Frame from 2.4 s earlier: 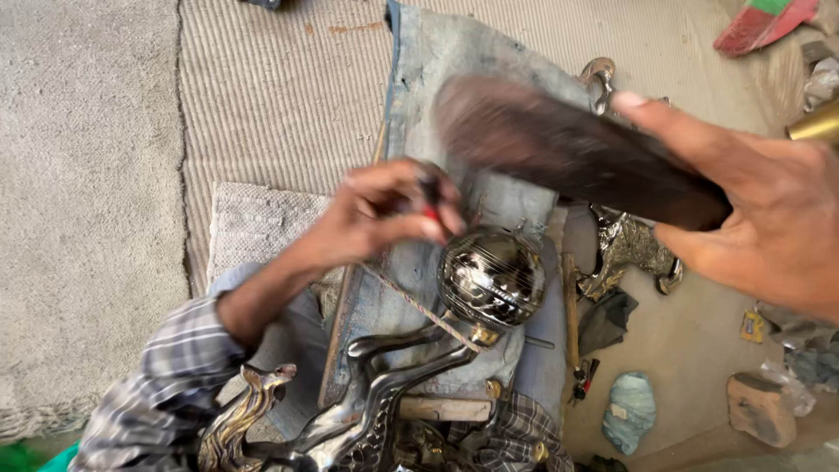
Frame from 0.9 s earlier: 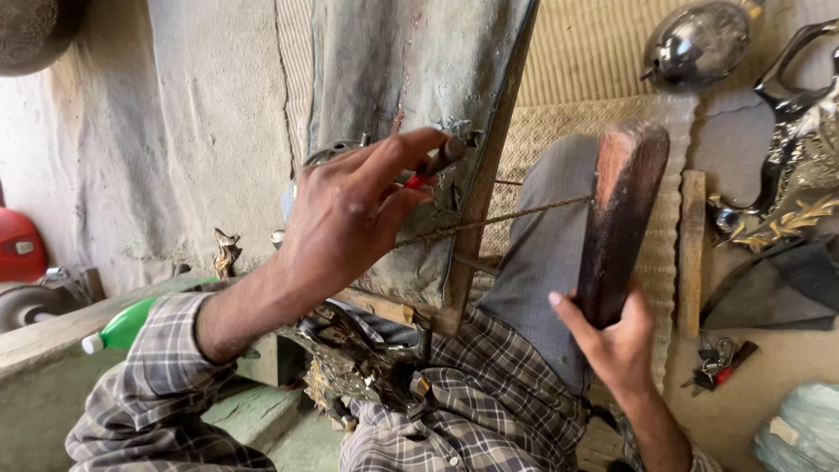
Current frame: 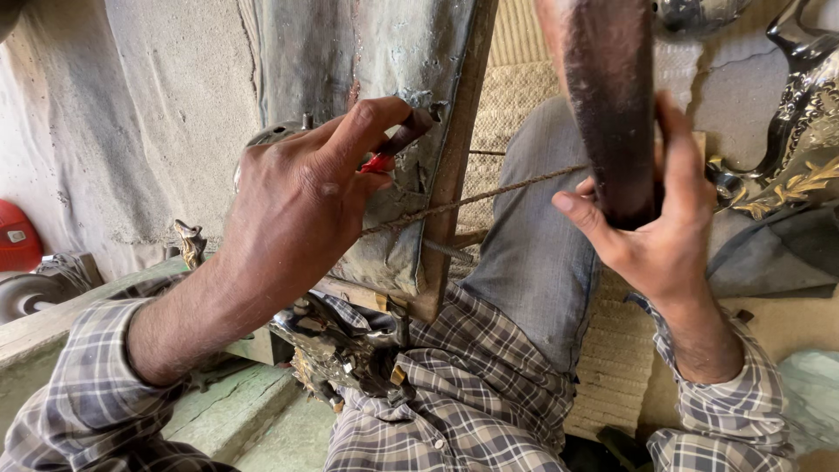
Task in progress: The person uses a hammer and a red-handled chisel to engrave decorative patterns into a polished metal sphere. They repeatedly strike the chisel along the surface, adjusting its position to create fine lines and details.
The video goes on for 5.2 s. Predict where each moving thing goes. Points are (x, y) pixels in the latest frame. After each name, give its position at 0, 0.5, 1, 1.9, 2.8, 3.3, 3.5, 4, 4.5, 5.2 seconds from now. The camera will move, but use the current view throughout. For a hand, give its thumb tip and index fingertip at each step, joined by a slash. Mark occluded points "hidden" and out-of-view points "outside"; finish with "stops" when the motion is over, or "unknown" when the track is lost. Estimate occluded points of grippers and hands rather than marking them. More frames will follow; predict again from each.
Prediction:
dark wooden mallet block: (608, 105) (582, 102) (518, 138) (514, 131) (517, 116) (565, 76) (600, 63) (508, 127) (593, 53) (506, 125)
red-handled chisel: (385, 159) (386, 164) (384, 167) (378, 168) (379, 165) (379, 165) (375, 169) (369, 167) (365, 165) (358, 169)
left hand: (379, 160)/(399, 118) (375, 166)/(402, 124) (363, 158)/(400, 117) (374, 181)/(386, 130) (361, 174)/(387, 120) (358, 176)/(385, 124) (356, 178)/(380, 129) (351, 174)/(377, 127) (351, 174)/(371, 120) (351, 172)/(368, 131)
right hand: (570, 194)/(650, 105) (566, 190)/(590, 122) (567, 191)/(576, 125) (568, 186)/(568, 110) (570, 178)/(594, 72) (571, 182)/(581, 82) (573, 181)/(576, 79) (568, 171)/(565, 81) (570, 175)/(579, 63) (568, 160)/(552, 89)

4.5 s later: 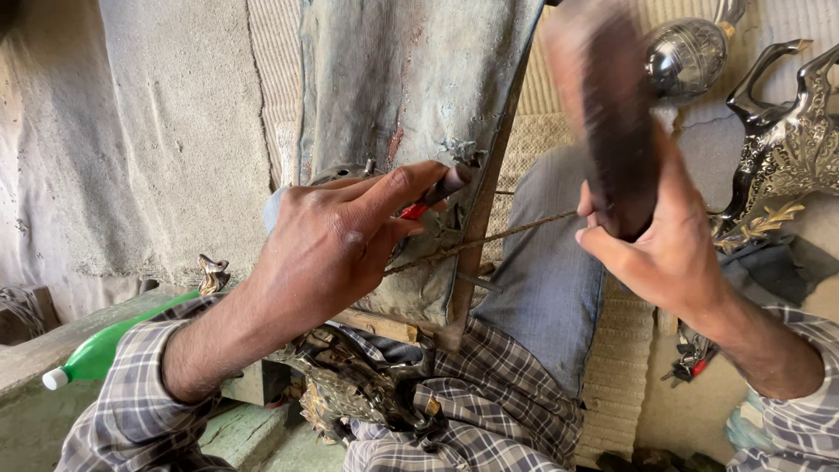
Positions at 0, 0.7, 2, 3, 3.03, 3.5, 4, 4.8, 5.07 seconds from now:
dark wooden mallet block: (608, 121) (532, 175) (596, 118) (636, 94) (633, 95) (542, 177) (611, 115) (615, 122) (663, 71)
red-handled chisel: (419, 208) (411, 212) (401, 207) (394, 208) (393, 209) (388, 206) (398, 204) (390, 205) (374, 204)
left hand: (403, 215)/(432, 170) (402, 214)/(425, 178) (396, 225)/(412, 171) (393, 233)/(413, 180) (393, 232)/(414, 179) (391, 233)/(409, 182) (382, 230)/(409, 184) (373, 219)/(406, 179) (369, 214)/(396, 188)
right hand: (586, 219)/(599, 129) (585, 207)/(579, 149) (573, 227)/(573, 140) (587, 217)/(603, 100) (588, 217)/(601, 103) (597, 212)/(604, 108) (584, 216)/(602, 117) (588, 212)/(609, 122) (581, 205)/(607, 138)

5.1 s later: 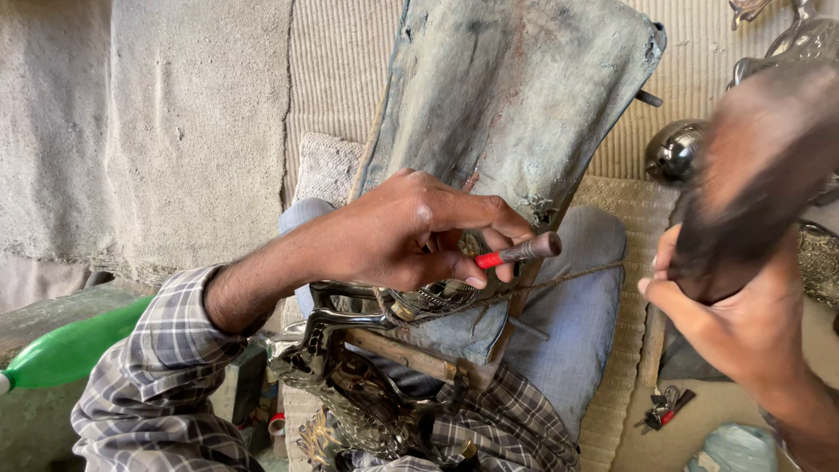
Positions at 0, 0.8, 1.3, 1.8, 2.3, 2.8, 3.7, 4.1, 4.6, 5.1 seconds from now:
dark wooden mallet block: (747, 184) (747, 192) (628, 241) (760, 171) (628, 237) (758, 171) (723, 185) (707, 177) (665, 191) (785, 103)
red-handled chisel: (497, 258) (490, 254) (484, 253) (474, 249) (463, 246) (464, 240) (447, 233) (445, 226) (444, 220) (436, 212)
left hand: (481, 265)/(534, 250) (468, 270)/(524, 240) (463, 270)/(515, 243) (456, 274)/(517, 236) (446, 270)/(507, 234) (445, 265)/(501, 229) (430, 260)/(481, 226) (425, 255)/(478, 224) (420, 247)/(469, 224) (414, 239)/(455, 218)
right hand: (647, 276)/(691, 228) (643, 275)/(673, 236) (658, 274)/(675, 226) (662, 278)/(692, 216) (664, 266)/(708, 170) (676, 269)/(724, 191) (677, 263)/(703, 223) (673, 251)/(699, 219) (688, 250)/(694, 189) (706, 260)/(715, 206)

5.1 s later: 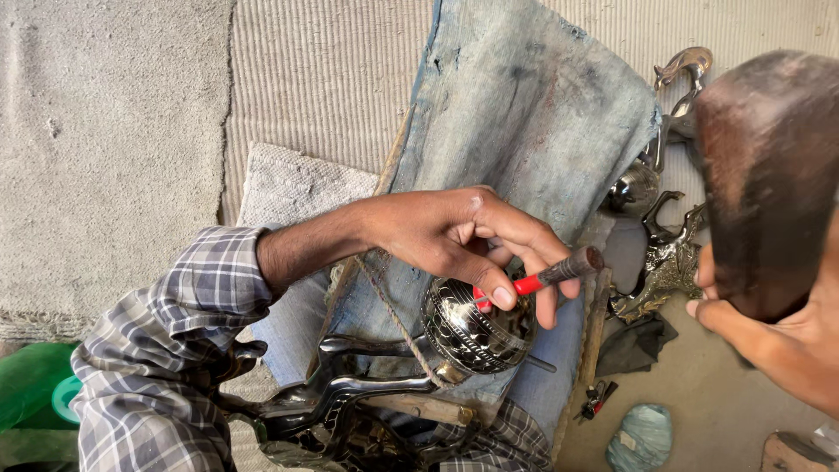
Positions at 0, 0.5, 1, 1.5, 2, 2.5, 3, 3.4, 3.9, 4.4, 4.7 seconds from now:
dark wooden mallet block: (770, 184) (660, 244) (700, 208) (772, 131) (774, 123) (802, 119) (700, 143) (713, 119) (721, 120) (745, 133) (653, 291)
red-handled chisel: (535, 282) (526, 276) (518, 269) (514, 260) (502, 242) (504, 247) (506, 246) (509, 250) (505, 247) (460, 188) (249, 241)
left hand: (510, 310)/(558, 289) (503, 301)/(546, 284) (497, 298)/(540, 278) (490, 289)/(540, 267) (486, 267)/(522, 244) (484, 275)/(518, 257) (485, 272)/(527, 255) (484, 279)/(529, 258) (483, 276)/(519, 260) (456, 212)/(495, 183) (263, 242)/(281, 213)
right hand: (700, 302)/(714, 260) (715, 295)/(727, 200) (711, 275)/(724, 213) (706, 270)/(714, 214) (719, 262)/(743, 248) (737, 249)/(753, 206) (717, 249)/(714, 158) (702, 250)/(700, 123) (708, 239)/(700, 180) (687, 244)/(774, 121) (616, 312)/(680, 269)

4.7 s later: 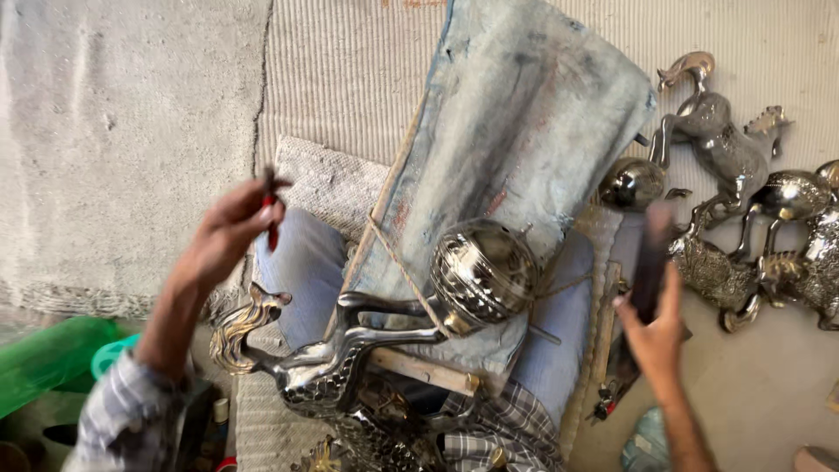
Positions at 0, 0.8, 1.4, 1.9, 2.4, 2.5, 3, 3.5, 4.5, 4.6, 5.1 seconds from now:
dark wooden mallet block: (650, 269) (615, 311) (594, 337) (594, 337) (594, 337) (594, 337) (594, 337) (594, 337) (733, 424) (738, 460) outside
red-handled chisel: (270, 207) (246, 362) outside outside outside (234, 379) (267, 377) (348, 321) (527, 384) (530, 391) (534, 397)
metal horse statue on a sphere: (343, 393) (351, 402) outside (335, 469) outside stops
left hand: (282, 207)/(299, 186) (156, 325)/(249, 310) outside outside (212, 464)/(253, 442) (226, 384)/(249, 366) (272, 369)/(262, 349) (359, 338)/(361, 319) (511, 384)/(562, 387) (517, 392)/(570, 398) (520, 404)/(583, 392)
right hand: (614, 291)/(674, 246) (487, 447)/(467, 445) (398, 436)/(397, 427) (380, 393)/(374, 367) (411, 431)/(408, 400) (432, 453)/(434, 434) outside (617, 346)/(622, 342) (655, 465)/(688, 401) outside/(710, 416) (693, 471)/outside

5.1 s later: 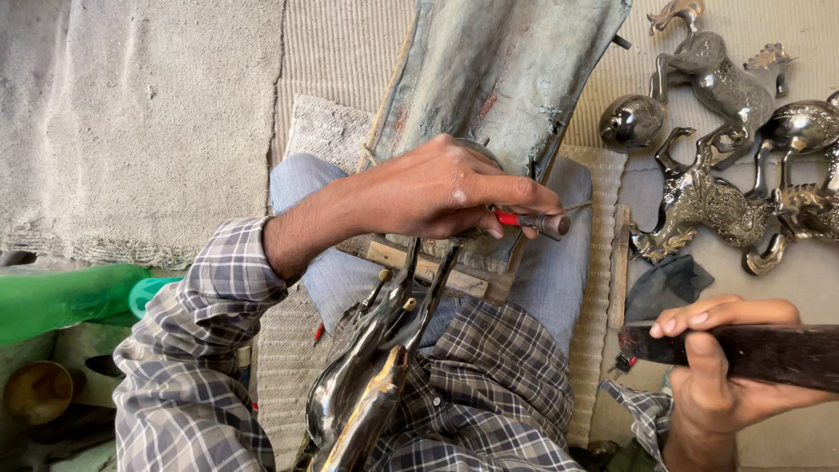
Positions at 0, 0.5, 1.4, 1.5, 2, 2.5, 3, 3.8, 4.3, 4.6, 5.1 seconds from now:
dark wooden mallet block: (747, 351) (637, 250) (698, 238) (619, 238) (706, 218) (620, 214) (653, 198) (597, 199) (645, 164) (578, 178) (608, 127)
red-handled chisel: (516, 220) (513, 219) (505, 215) (505, 214) (502, 210) (497, 207) (491, 201) (482, 198) (473, 192) stops
left hand: (506, 236)/(559, 201) (504, 238)/(551, 204) (499, 232)/(544, 199) (500, 230)/(547, 197) (496, 219)/(537, 193) (489, 212)/(529, 189) (484, 215)/(522, 183) (477, 211)/(502, 183) (468, 209)/(495, 174) (466, 209)/(490, 188) (456, 204)/(482, 172)
right hand: (693, 322)/(809, 323) (649, 280)/(693, 257) (648, 264)/(688, 223) (656, 263)/(674, 218) (653, 254)/(701, 199) (658, 248)/(697, 178) (660, 242)/(704, 161) (660, 232)/(657, 147) (663, 218)/(673, 112) (676, 218)/(629, 125) (641, 185)/(652, 60)

